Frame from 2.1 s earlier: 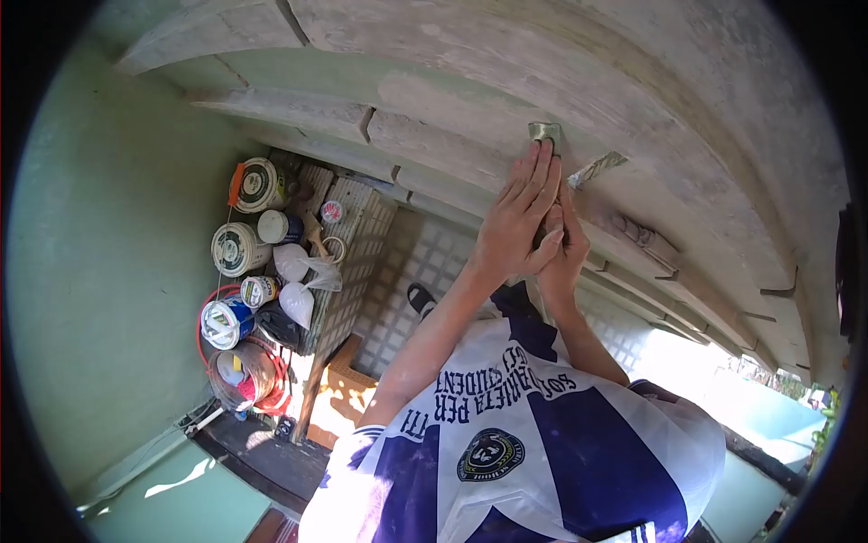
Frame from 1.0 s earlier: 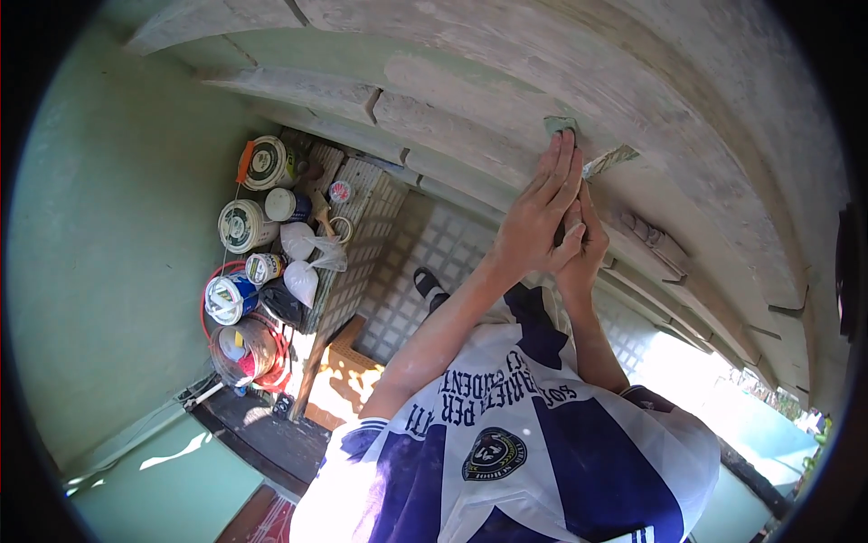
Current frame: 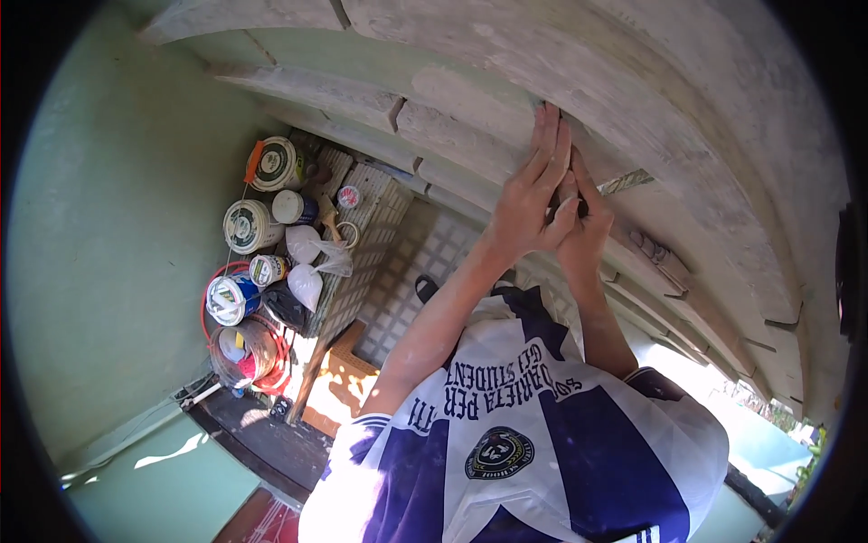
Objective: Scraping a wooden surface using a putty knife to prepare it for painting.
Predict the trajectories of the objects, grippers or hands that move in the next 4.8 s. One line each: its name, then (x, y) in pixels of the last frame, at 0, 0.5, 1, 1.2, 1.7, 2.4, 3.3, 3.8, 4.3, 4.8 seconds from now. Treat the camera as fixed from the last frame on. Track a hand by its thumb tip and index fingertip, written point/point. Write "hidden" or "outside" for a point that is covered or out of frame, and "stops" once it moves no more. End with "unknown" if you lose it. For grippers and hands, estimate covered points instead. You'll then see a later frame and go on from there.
putty knife with black and yellow handle: (559, 166) (592, 192) (594, 190) (592, 197) (584, 189) (587, 196) (565, 157) (555, 147) (570, 180) (567, 171)
left hand: (577, 198)/(562, 121) (597, 244)/(601, 177) (600, 239)/(599, 168) (601, 242)/(598, 171) (597, 231)/(590, 160) (594, 236)/(590, 171) (584, 203)/(565, 123) (567, 184)/(551, 108) (569, 211)/(577, 143) (564, 214)/(559, 146)
right hand: (563, 179)/(570, 145) (593, 226)/(604, 198) (590, 218)/(598, 195) (592, 223)/(599, 198) (584, 215)/(590, 188) (585, 221)/(591, 199) (566, 185)/(567, 162) (563, 171)/(562, 147) (572, 201)/(573, 181) (570, 193)/(570, 175)

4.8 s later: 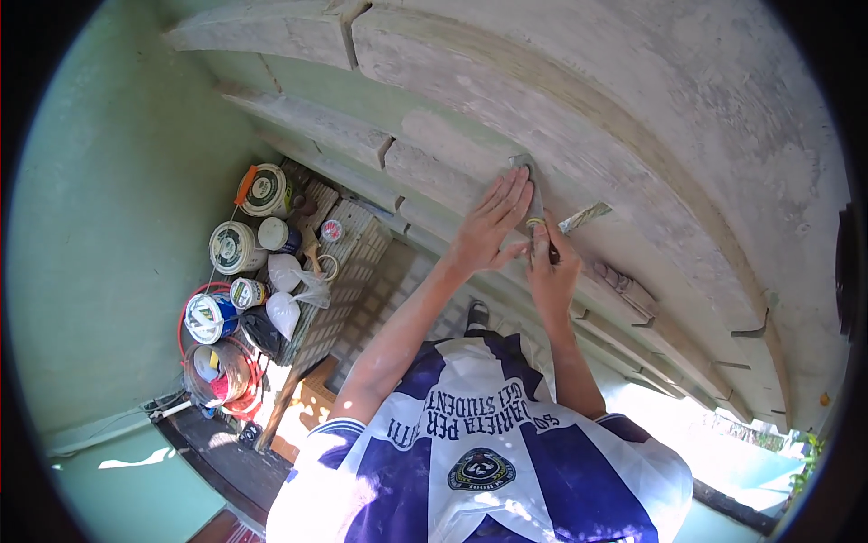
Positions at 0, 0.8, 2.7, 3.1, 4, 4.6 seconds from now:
putty knife with black and yellow handle: (534, 210) (556, 242) (559, 232) (554, 223) (547, 226) (543, 216)
left hand: (530, 248)/(527, 187) (553, 274)/(558, 213) (561, 267)/(562, 201) (558, 263)/(556, 193) (550, 263)/(554, 194) unknown
right hand: (536, 231)/(537, 215) (557, 263)/(558, 244) (560, 252)/(558, 231) (558, 243)/(553, 224) (545, 248)/(544, 228) (543, 241)/(545, 223)

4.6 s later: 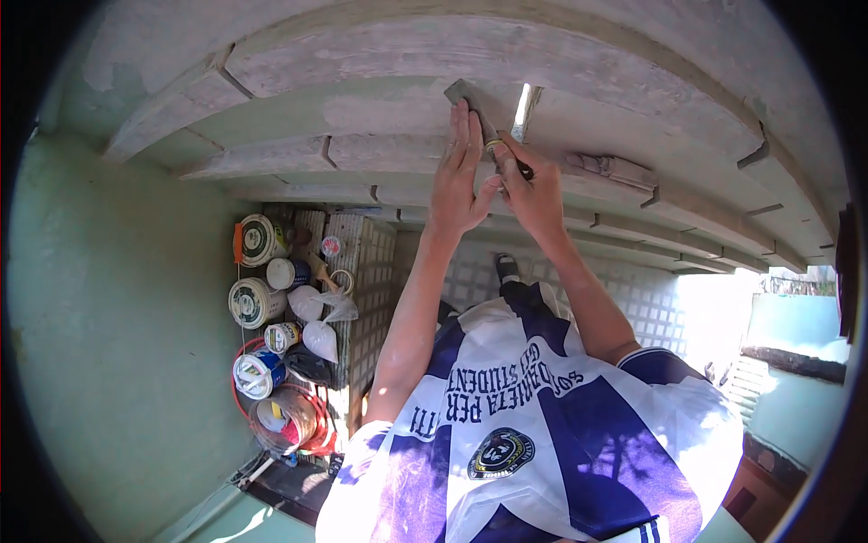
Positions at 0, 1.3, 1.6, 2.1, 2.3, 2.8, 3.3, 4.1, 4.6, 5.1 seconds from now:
putty knife with black and yellow handle: (487, 134) (481, 129) (491, 136) (487, 128) (470, 123) (494, 134) (484, 127) (479, 126) (487, 134) (484, 135)
right hand: (498, 157)/(494, 140) (495, 141)/(488, 133) (503, 147)/(498, 139) (497, 144)/(494, 132) (484, 137)/(480, 127) (504, 149)/(498, 139) (495, 140)/(492, 131) (492, 138)/(488, 127) (495, 150)/(493, 136) (492, 152)/(490, 140)

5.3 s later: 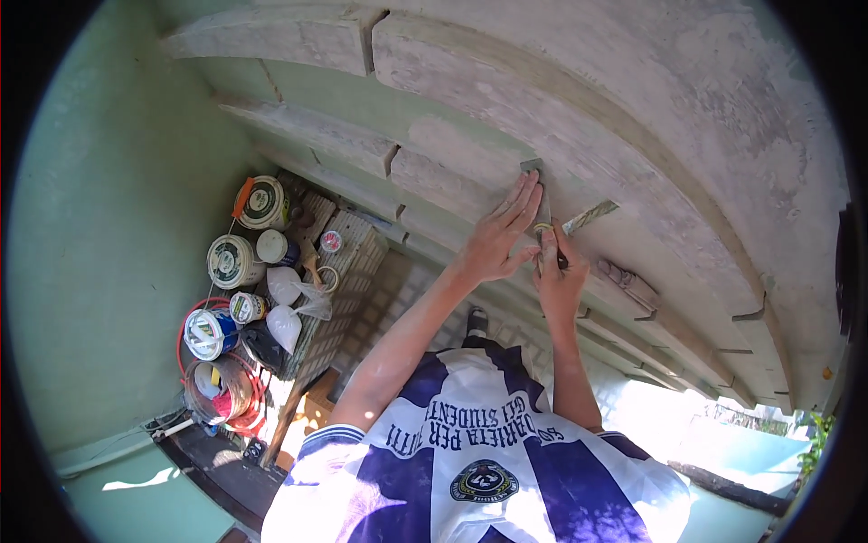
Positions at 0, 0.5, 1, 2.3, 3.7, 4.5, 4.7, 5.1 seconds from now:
putty knife with black and yellow handle: (541, 217) (540, 215) (542, 221) (542, 244) (544, 228) (547, 237) (549, 237) (558, 217)
left hand: (539, 252)/(537, 187) (539, 258)/(537, 195) (535, 255)/(534, 193) (533, 285)/(532, 225) (561, 266)/(565, 205) (564, 278)/(566, 216) (562, 277)/(564, 217) (580, 245)/(578, 183)
right hand: (545, 236)/(544, 221) (547, 229)/(547, 217) (544, 240)/(545, 228) (539, 266)/(537, 248) (512, 251)/(528, 229) (521, 256)/(538, 235) (522, 257)/(539, 234) (527, 226)/(554, 199)

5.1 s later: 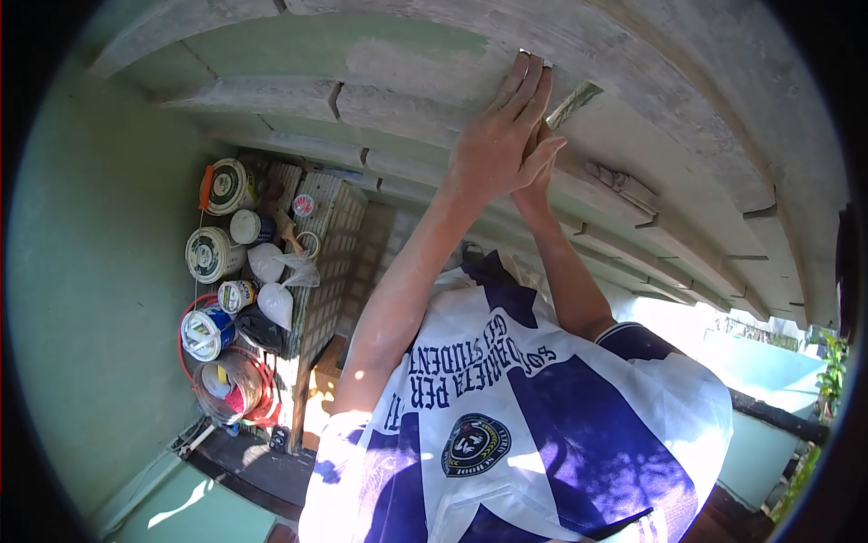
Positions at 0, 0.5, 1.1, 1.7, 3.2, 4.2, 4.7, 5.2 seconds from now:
putty knife with black and yellow handle: (529, 119) (524, 128) (507, 136) (522, 112) (523, 132) (526, 134) (512, 143) (527, 137)
left hand: (559, 144)/(544, 76) (553, 167)/(539, 103) (494, 161)/(473, 113) outside outside outside outside (415, 113)/(395, 85)
right hand: (497, 137)/(522, 103) (493, 161)/(520, 132) (516, 143)/(490, 163) (534, 113)/(500, 133) (535, 110)/(511, 141) (534, 120)/(506, 153) (519, 125)/(497, 154) (512, 119)/(504, 143)

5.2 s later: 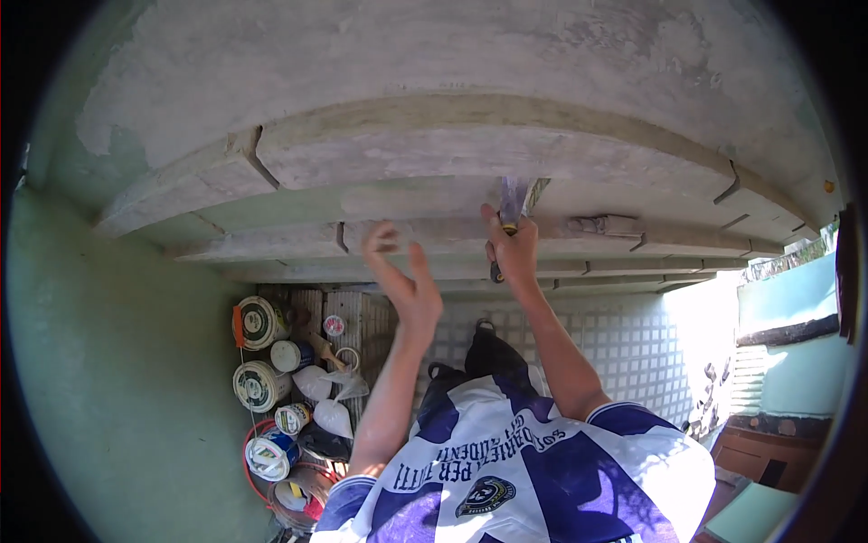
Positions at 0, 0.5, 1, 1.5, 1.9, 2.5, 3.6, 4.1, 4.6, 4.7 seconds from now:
putty knife with black and yellow handle: (509, 221) (492, 231) (494, 245) (503, 244) (515, 236) (516, 235) (519, 247) stops
left hand: (413, 244)/(388, 224) (475, 282)/(477, 264) (329, 128)/(322, 105) (324, 134)/(339, 126) (328, 133)/(340, 129) (331, 134)/(342, 127) (332, 129)/(345, 125) (334, 129)/(342, 126) (338, 130)/(344, 130) (346, 165)/(339, 160)
right hand: (491, 210)/(491, 233) (468, 241)/(479, 261) (476, 247)/(484, 272) (485, 255)/(492, 275) (495, 242)/(503, 262) (493, 245)/(500, 263) (496, 260)/(505, 273) stops

